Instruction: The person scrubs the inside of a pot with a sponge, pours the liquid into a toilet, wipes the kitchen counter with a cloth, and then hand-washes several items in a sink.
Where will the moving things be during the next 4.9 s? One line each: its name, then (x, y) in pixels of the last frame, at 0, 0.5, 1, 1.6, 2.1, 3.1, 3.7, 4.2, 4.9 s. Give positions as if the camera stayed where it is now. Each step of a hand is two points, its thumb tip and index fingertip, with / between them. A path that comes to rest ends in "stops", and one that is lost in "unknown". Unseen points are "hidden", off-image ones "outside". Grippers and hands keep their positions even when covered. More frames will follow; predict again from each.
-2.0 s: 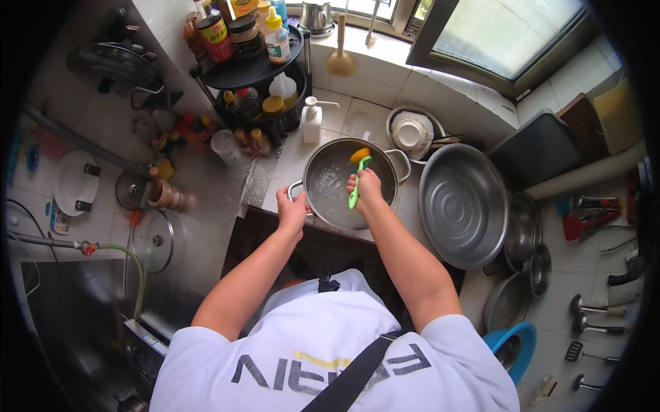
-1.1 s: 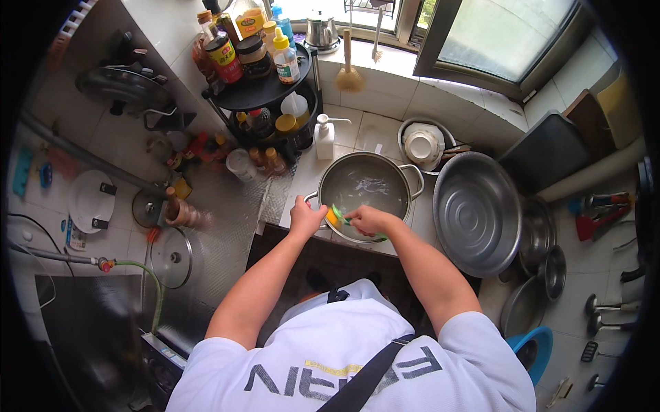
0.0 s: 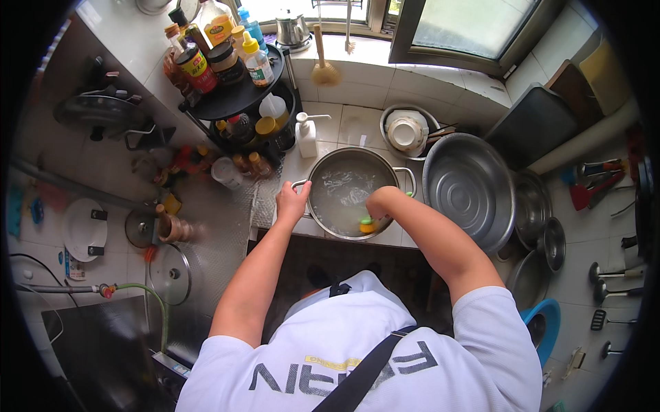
green-handled scrub brush with yellow head: (384, 211) (347, 171) (395, 194) (345, 188) (398, 193) (367, 168) (382, 168) (366, 177) (376, 180)
right hand: (384, 225)/(380, 225) (348, 184)/(348, 180) (394, 210)/(395, 208) (350, 182)/(345, 175) (394, 210)/(392, 207) (362, 181)/(365, 178) (377, 183)/(379, 180) (366, 179)/(366, 178) (360, 179)/(364, 180)

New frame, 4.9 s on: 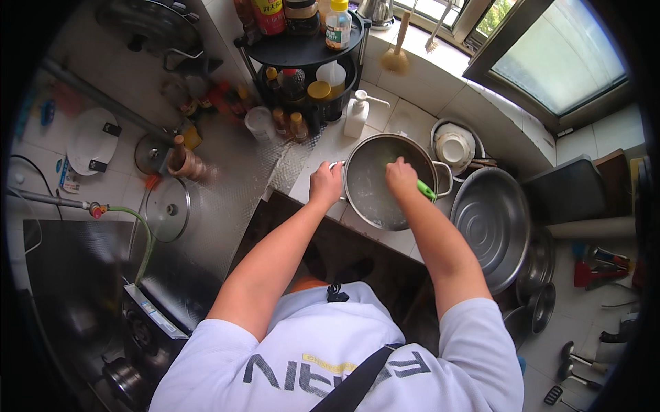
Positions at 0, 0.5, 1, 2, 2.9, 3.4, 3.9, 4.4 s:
steel pot with two handles: (389, 182) (392, 184) (393, 185) (391, 183) (386, 180) (403, 189) (406, 191) (406, 194)
green-handled scrub brush with yellow head: (410, 180) (421, 184) (427, 191) (404, 186) (426, 194) (446, 127) (428, 25) (421, 27)
left hand: (348, 166)/(340, 175) (353, 167)/(346, 175) (355, 166)/(347, 174) (353, 161)/(343, 168) (344, 161)/(335, 169) (363, 175)/(357, 181) (368, 186)/(360, 190) (369, 190)/(360, 193)
right hand: (396, 174)/(398, 175) (410, 186)/(414, 187) (412, 191)/(414, 194) (395, 188)/(396, 189) (424, 194)/(419, 175) (459, 118)/(453, 109) (441, 24)/(420, 42) (440, 26)/(417, 46)

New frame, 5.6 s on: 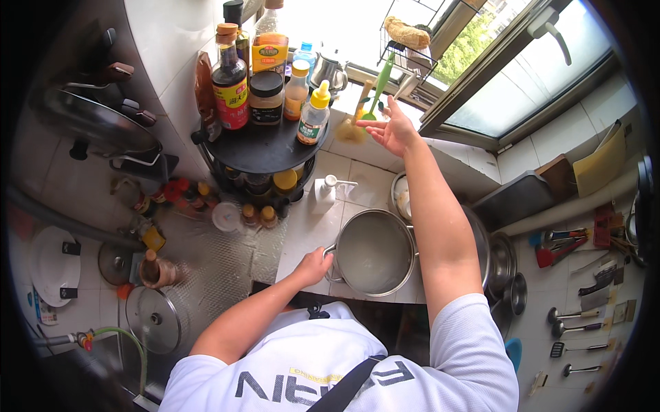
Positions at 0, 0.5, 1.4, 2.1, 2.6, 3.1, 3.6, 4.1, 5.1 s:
steel pot with two handles: (374, 252) (365, 254) (403, 362) outside outside hidden hidden hidden hidden
left hand: (338, 259)/(329, 262) (326, 256)/(324, 264) (395, 323)/(386, 325) outside outside outside unknown
right hand: (401, 100)/(387, 114) (414, 247)/(429, 234) (431, 397)/(423, 397) outside unknown

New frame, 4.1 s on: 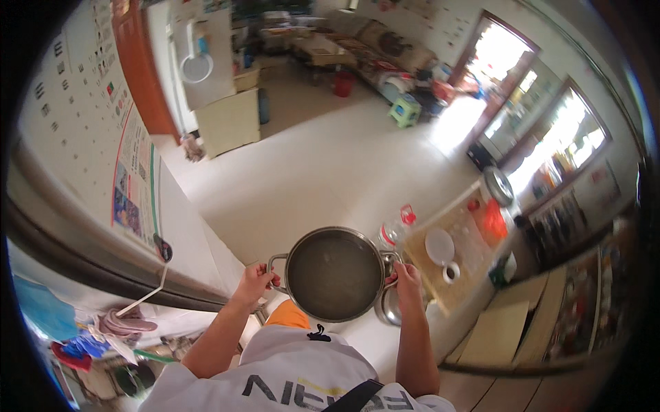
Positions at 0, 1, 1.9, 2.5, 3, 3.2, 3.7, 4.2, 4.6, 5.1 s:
steel pot with two handles: (334, 274) (250, 132) (134, 147) (84, 168) (58, 194) (53, 209) (50, 244) (55, 255) stops
left hand: (277, 278)/(280, 278) (225, 164)/(226, 164) (125, 175)/(124, 178) (80, 192)/(80, 193) (57, 217)/(58, 217) (55, 232)/(57, 234) (56, 266)/(59, 267) (63, 271)/(65, 271) (65, 267)/(67, 267) (63, 265)/(66, 265)
right hand: (402, 264)/(399, 270) (275, 96)/(276, 101) (140, 115)/(143, 118) (85, 142)/(88, 144) (57, 171)/(59, 172) (49, 185)/(51, 186) (42, 224)/(45, 223) (45, 240)/(46, 240) stops

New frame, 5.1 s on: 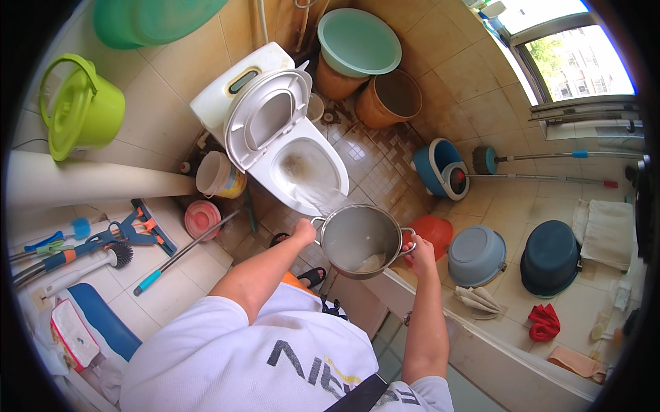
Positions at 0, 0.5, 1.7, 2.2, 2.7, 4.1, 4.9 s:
steel pot with two handles: (361, 241) (373, 242) (361, 196) (382, 258) (315, 312) outside outside
left hand: (322, 231)/(319, 233) (330, 227)/(330, 232) (364, 231)/(359, 234) (347, 228)/(347, 231) (280, 278)/(282, 278) outside outside
right hand: (422, 235)/(419, 239) (436, 227)/(434, 233) (333, 100)/(347, 117) (445, 291)/(437, 298) (381, 341)/(377, 342) (186, 400)/(190, 401) (129, 410)/(131, 409)

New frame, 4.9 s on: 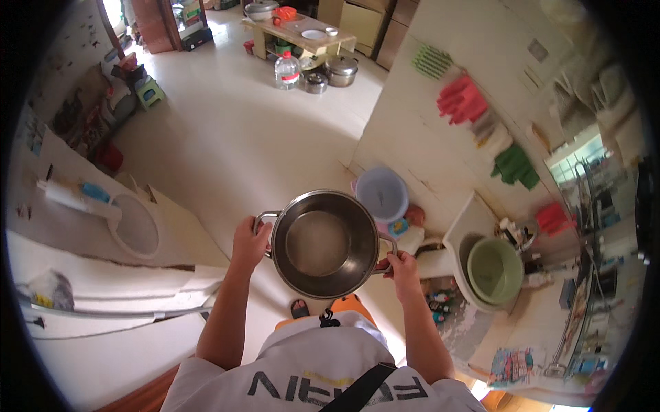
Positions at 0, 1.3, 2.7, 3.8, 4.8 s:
steel pot with two handles: (325, 244) (321, 54) (457, 73) (534, 146) (575, 214)
left hand: (277, 227)/(273, 233) (293, 46)/(294, 50) (448, 60)/(448, 62) (533, 135)/(532, 137) (574, 202)/(573, 202)
right hand: (399, 254)/(395, 256) (360, 61)/(359, 66) (475, 91)/(472, 94) (543, 161)/(540, 163) (578, 230)/(576, 232)

